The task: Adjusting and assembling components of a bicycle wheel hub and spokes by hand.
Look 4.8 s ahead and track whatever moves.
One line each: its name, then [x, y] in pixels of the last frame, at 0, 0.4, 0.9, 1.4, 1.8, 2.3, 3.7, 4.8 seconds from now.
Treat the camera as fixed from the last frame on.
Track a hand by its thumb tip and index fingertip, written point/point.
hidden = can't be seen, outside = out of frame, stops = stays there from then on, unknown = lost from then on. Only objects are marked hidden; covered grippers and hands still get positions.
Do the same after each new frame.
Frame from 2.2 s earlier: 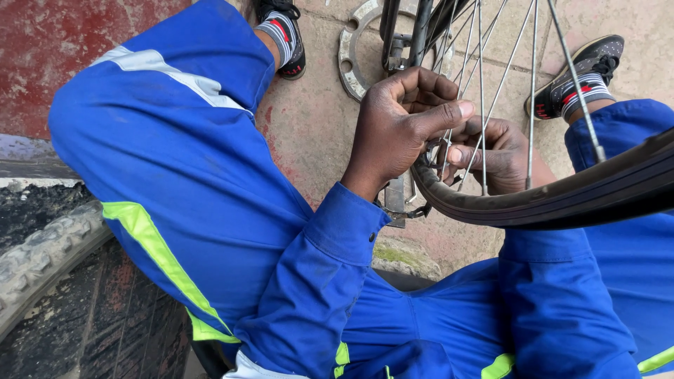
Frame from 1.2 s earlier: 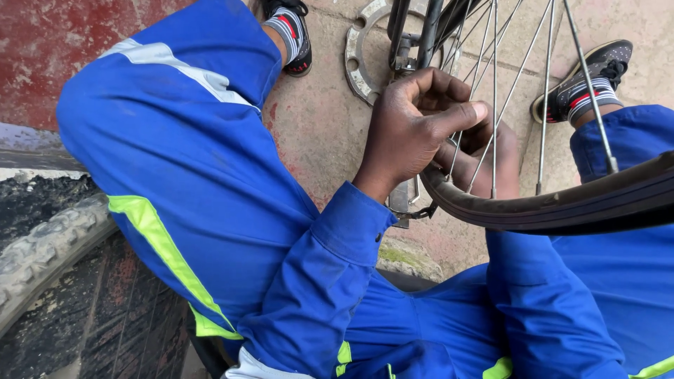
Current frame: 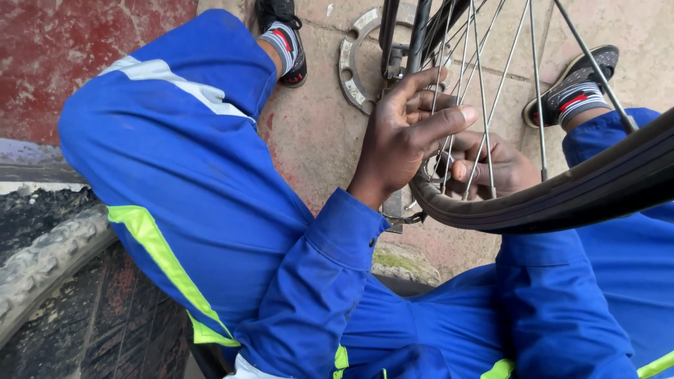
round silver spoke wrench: [439, 166] [445, 150] [443, 149] [438, 154] [438, 156] [471, 141] [439, 156] [437, 158]
left hand: [463, 120]/[448, 71] [461, 119]/[446, 70] [462, 118]/[445, 70] [459, 118]/[444, 70] [462, 119]/[444, 71] [447, 99]/[450, 81] [451, 105]/[455, 99] [451, 103]/[448, 118]
right hand: [452, 172]/[431, 153] [424, 155]/[425, 142] [432, 161]/[431, 140] [440, 169]/[441, 148] [437, 167]/[434, 155] [459, 144]/[462, 131] [454, 159]/[441, 136] [454, 157]/[446, 145]

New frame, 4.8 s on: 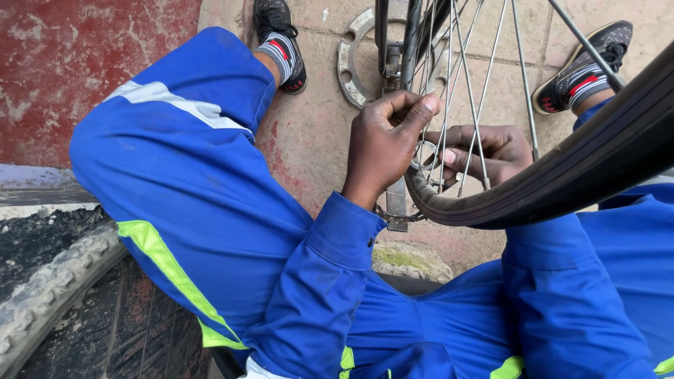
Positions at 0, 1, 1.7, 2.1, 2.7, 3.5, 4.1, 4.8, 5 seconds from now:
left hand: [431, 101]/[431, 115] [438, 103]/[438, 107] [436, 107]/[433, 97] [431, 103]/[431, 95] [433, 107]/[437, 93] [424, 105]/[430, 98] [430, 107]/[436, 96] [429, 109]/[429, 98] [427, 113]/[425, 102]
right hand: [443, 153]/[435, 142] [401, 152]/[426, 150] [413, 161]/[418, 146] [442, 158]/[429, 141] [396, 146]/[414, 129] [426, 153]/[426, 139] [418, 165]/[415, 145] [420, 165]/[435, 152] [422, 167]/[433, 157]

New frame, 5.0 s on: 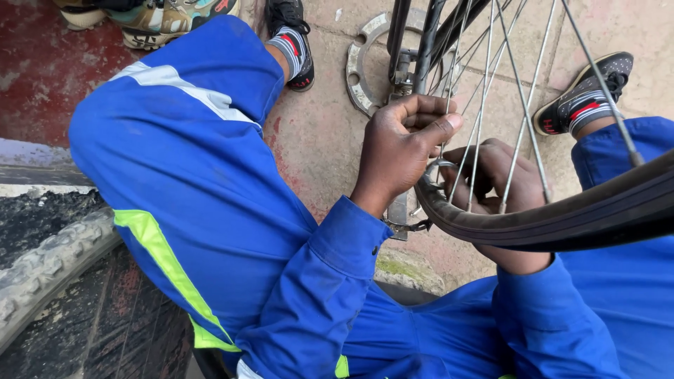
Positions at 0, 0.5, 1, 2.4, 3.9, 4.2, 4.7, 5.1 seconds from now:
round silver spoke wrench: [439, 173] [456, 165] [449, 173] [437, 161] [441, 163] [444, 158] [447, 160] [442, 164]
left hand: [454, 124]/[451, 112] [454, 105]/[454, 107] [438, 120]/[444, 112] [447, 124]/[448, 116] [453, 131]/[449, 133] [455, 132]/[456, 129] [457, 128]/[451, 121] [456, 125]/[457, 117]
right hand: [443, 177]/[454, 168] [451, 155]/[464, 147] [444, 163]/[458, 154] [439, 168]/[442, 137] [442, 174]/[444, 161] [438, 171]/[438, 163] [430, 163]/[454, 141] [431, 175]/[443, 156]

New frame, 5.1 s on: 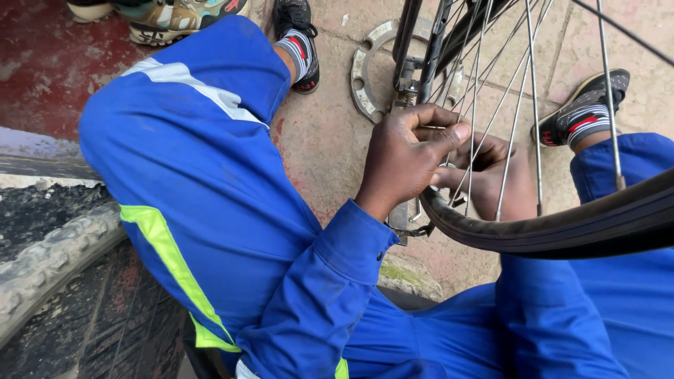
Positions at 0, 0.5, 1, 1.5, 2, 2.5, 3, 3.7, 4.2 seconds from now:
round silver spoke wrench: [444, 168] [447, 177] [442, 166] [447, 167] [441, 181] [447, 174] [445, 165] [445, 183] [485, 151]
left hand: [461, 130]/[461, 122] [462, 132]/[461, 125] [455, 127]/[456, 121] [459, 129]/[458, 125] [462, 127]/[461, 127] [459, 128]/[460, 124] [454, 123]/[456, 119] [473, 116]/[463, 99] [464, 118]/[455, 108]
right hand: [434, 179]/[446, 161] [464, 186]/[454, 160] [420, 169]/[442, 158] [421, 172]/[436, 152] [462, 183]/[442, 159] [440, 184]/[442, 165] [420, 169]/[444, 183] [434, 191]/[458, 196] [477, 155]/[481, 143]

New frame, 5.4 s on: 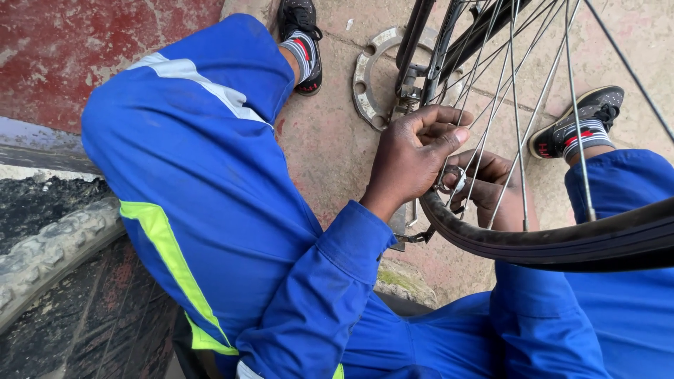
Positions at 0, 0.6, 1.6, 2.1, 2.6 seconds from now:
right hand: [446, 179]/[451, 167] [455, 184]/[456, 169] [466, 188]/[450, 161] [470, 193]/[452, 169] [418, 174]/[440, 179]

